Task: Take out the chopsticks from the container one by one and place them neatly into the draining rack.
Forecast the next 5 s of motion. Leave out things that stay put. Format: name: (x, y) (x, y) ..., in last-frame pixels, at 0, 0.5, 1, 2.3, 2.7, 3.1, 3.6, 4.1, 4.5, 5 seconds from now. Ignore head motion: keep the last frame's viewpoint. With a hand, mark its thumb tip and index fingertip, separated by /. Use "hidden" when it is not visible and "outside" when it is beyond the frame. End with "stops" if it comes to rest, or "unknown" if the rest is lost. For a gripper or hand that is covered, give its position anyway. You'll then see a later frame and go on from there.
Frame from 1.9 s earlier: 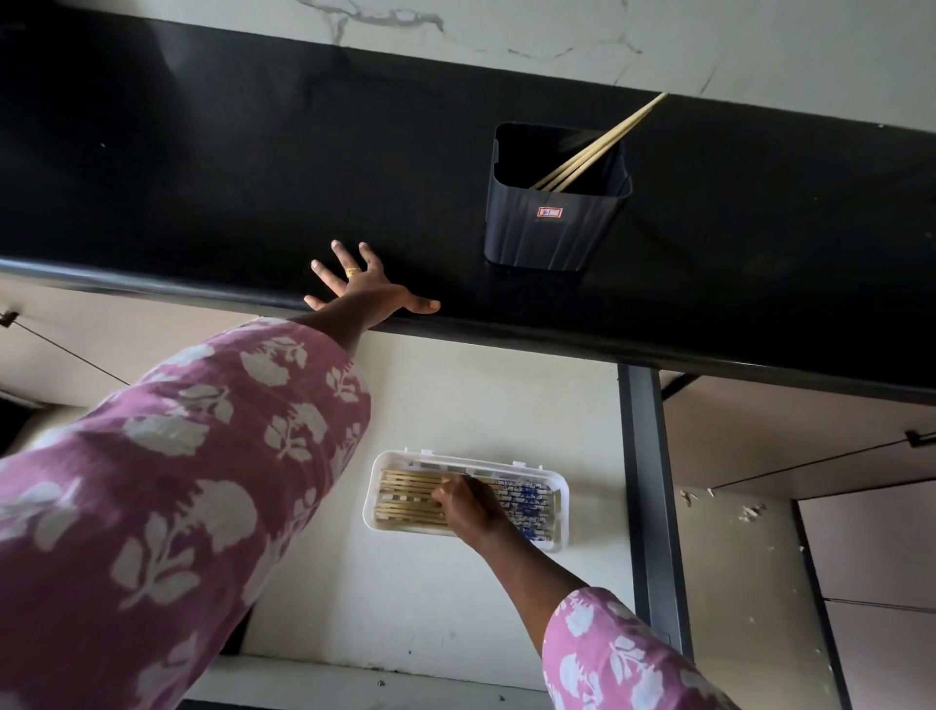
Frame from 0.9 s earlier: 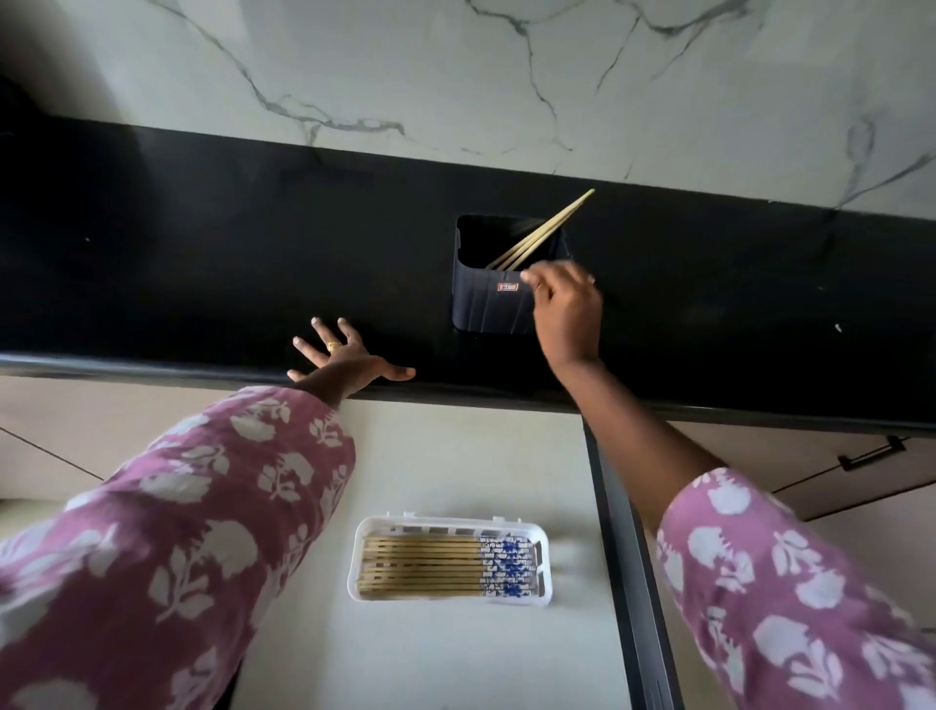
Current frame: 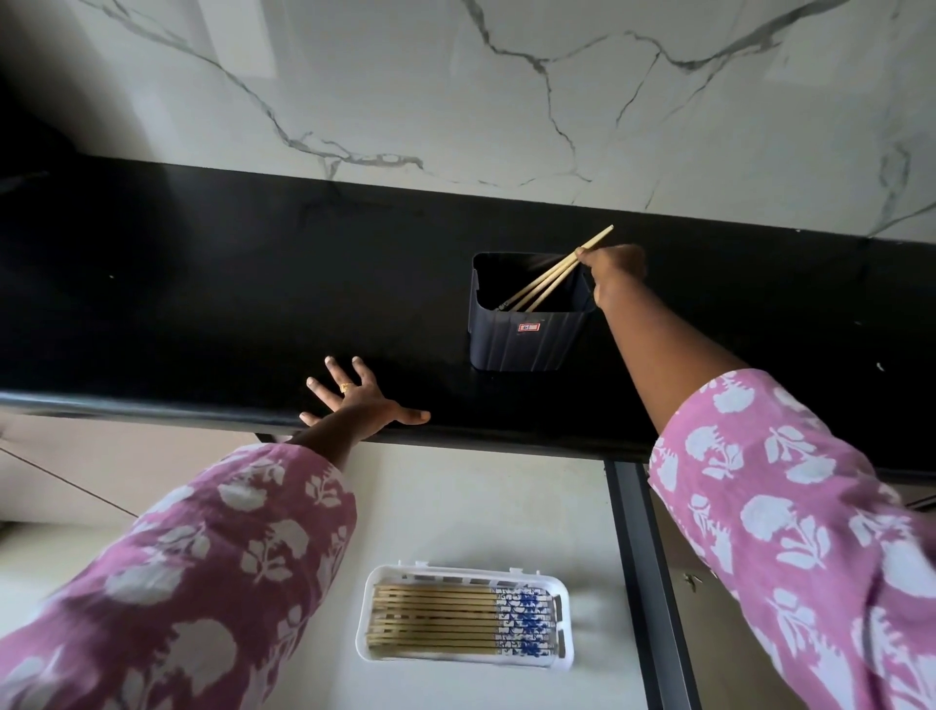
wooden chopstick with blue-patterned end: (565, 272) (587, 266) (638, 185) (476, 599) hidden hidden hidden hidden hidden hidden
wooden chopstick with blue-patterned end: (557, 271) (557, 271) (557, 271) (557, 271) (557, 271) (557, 271) (562, 271) (588, 232) (580, 218) (444, 589)
right hand: (570, 252)/(582, 255) (596, 241)/(595, 244) (708, 139)/(701, 136) (408, 595)/(406, 593) (466, 458)/(470, 468) (579, 265)/(581, 269) (569, 251)/(590, 255) (617, 194)/(613, 205) (626, 168)/(616, 174) (401, 582)/(387, 576)

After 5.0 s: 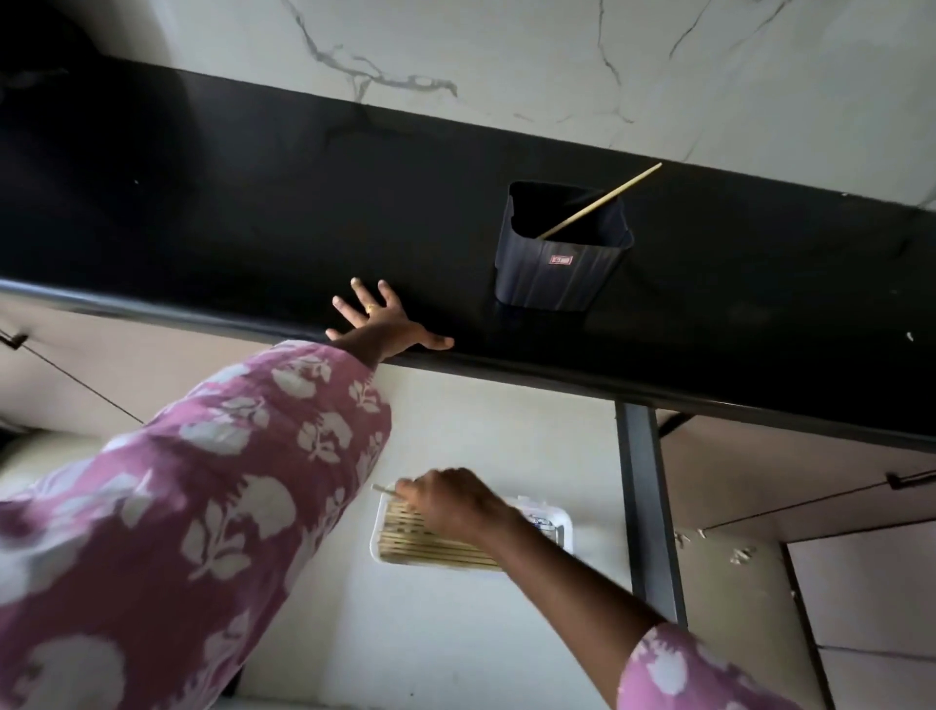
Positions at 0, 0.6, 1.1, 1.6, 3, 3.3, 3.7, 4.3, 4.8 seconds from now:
wooden chopstick with blue-patterned end: (456, 505) (473, 517) (474, 516) hidden hidden hidden hidden hidden hidden
wooden chopstick with blue-patterned end: (600, 201) (600, 201) (600, 201) (600, 201) (594, 197) (582, 189) (618, 149) (531, 227) (468, 509)
right hand: (417, 494)/(404, 488) (424, 515)/(410, 512) (427, 509)/(415, 509) (456, 498)/(453, 491) (606, 173)/(616, 180) (579, 185)/(584, 191) (638, 131)/(636, 130) (535, 200)/(530, 200) (433, 510)/(433, 514)

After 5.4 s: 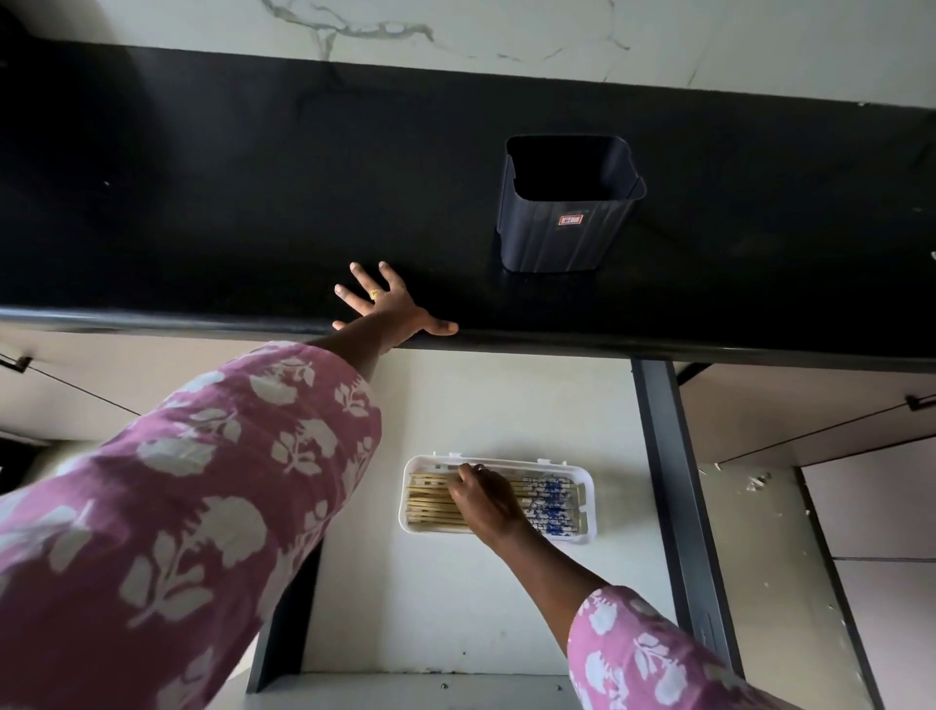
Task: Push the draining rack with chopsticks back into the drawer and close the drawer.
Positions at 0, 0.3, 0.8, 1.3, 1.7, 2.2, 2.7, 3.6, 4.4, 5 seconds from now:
white plastic draining rack: (497, 499) (495, 498) (503, 504) (504, 511) (507, 521) (507, 521) (507, 521) (507, 521) hidden hidden
kitchen drawer with black handle: (493, 515) (493, 515) (493, 515) (493, 515) (493, 515) (505, 567) (507, 558) (505, 414) (514, 373) (514, 373)
dark ribbed plastic container: (566, 205) (566, 205) (566, 205) (566, 205) (566, 205) (566, 205) (566, 205) (566, 205) (566, 205) (539, 200)
left hand: (456, 332)/(382, 268) (430, 340)/(376, 298) (407, 532)/(420, 501) (410, 533)/(423, 509) (400, 533)/(384, 509) (381, 705)/(328, 655) outside/(326, 698) (420, 424)/(386, 430) (499, 197)/(469, 184) (491, 167)/(482, 167)
right hand: (455, 483)/(458, 470) (561, 497)/(558, 472) (605, 523)/(595, 524) (602, 526)/(597, 531) (629, 548)/(627, 547) (681, 704)/(692, 664) (633, 686)/(708, 673) (608, 421)/(674, 421) (634, 207)/(684, 178) (587, 191)/(593, 194)

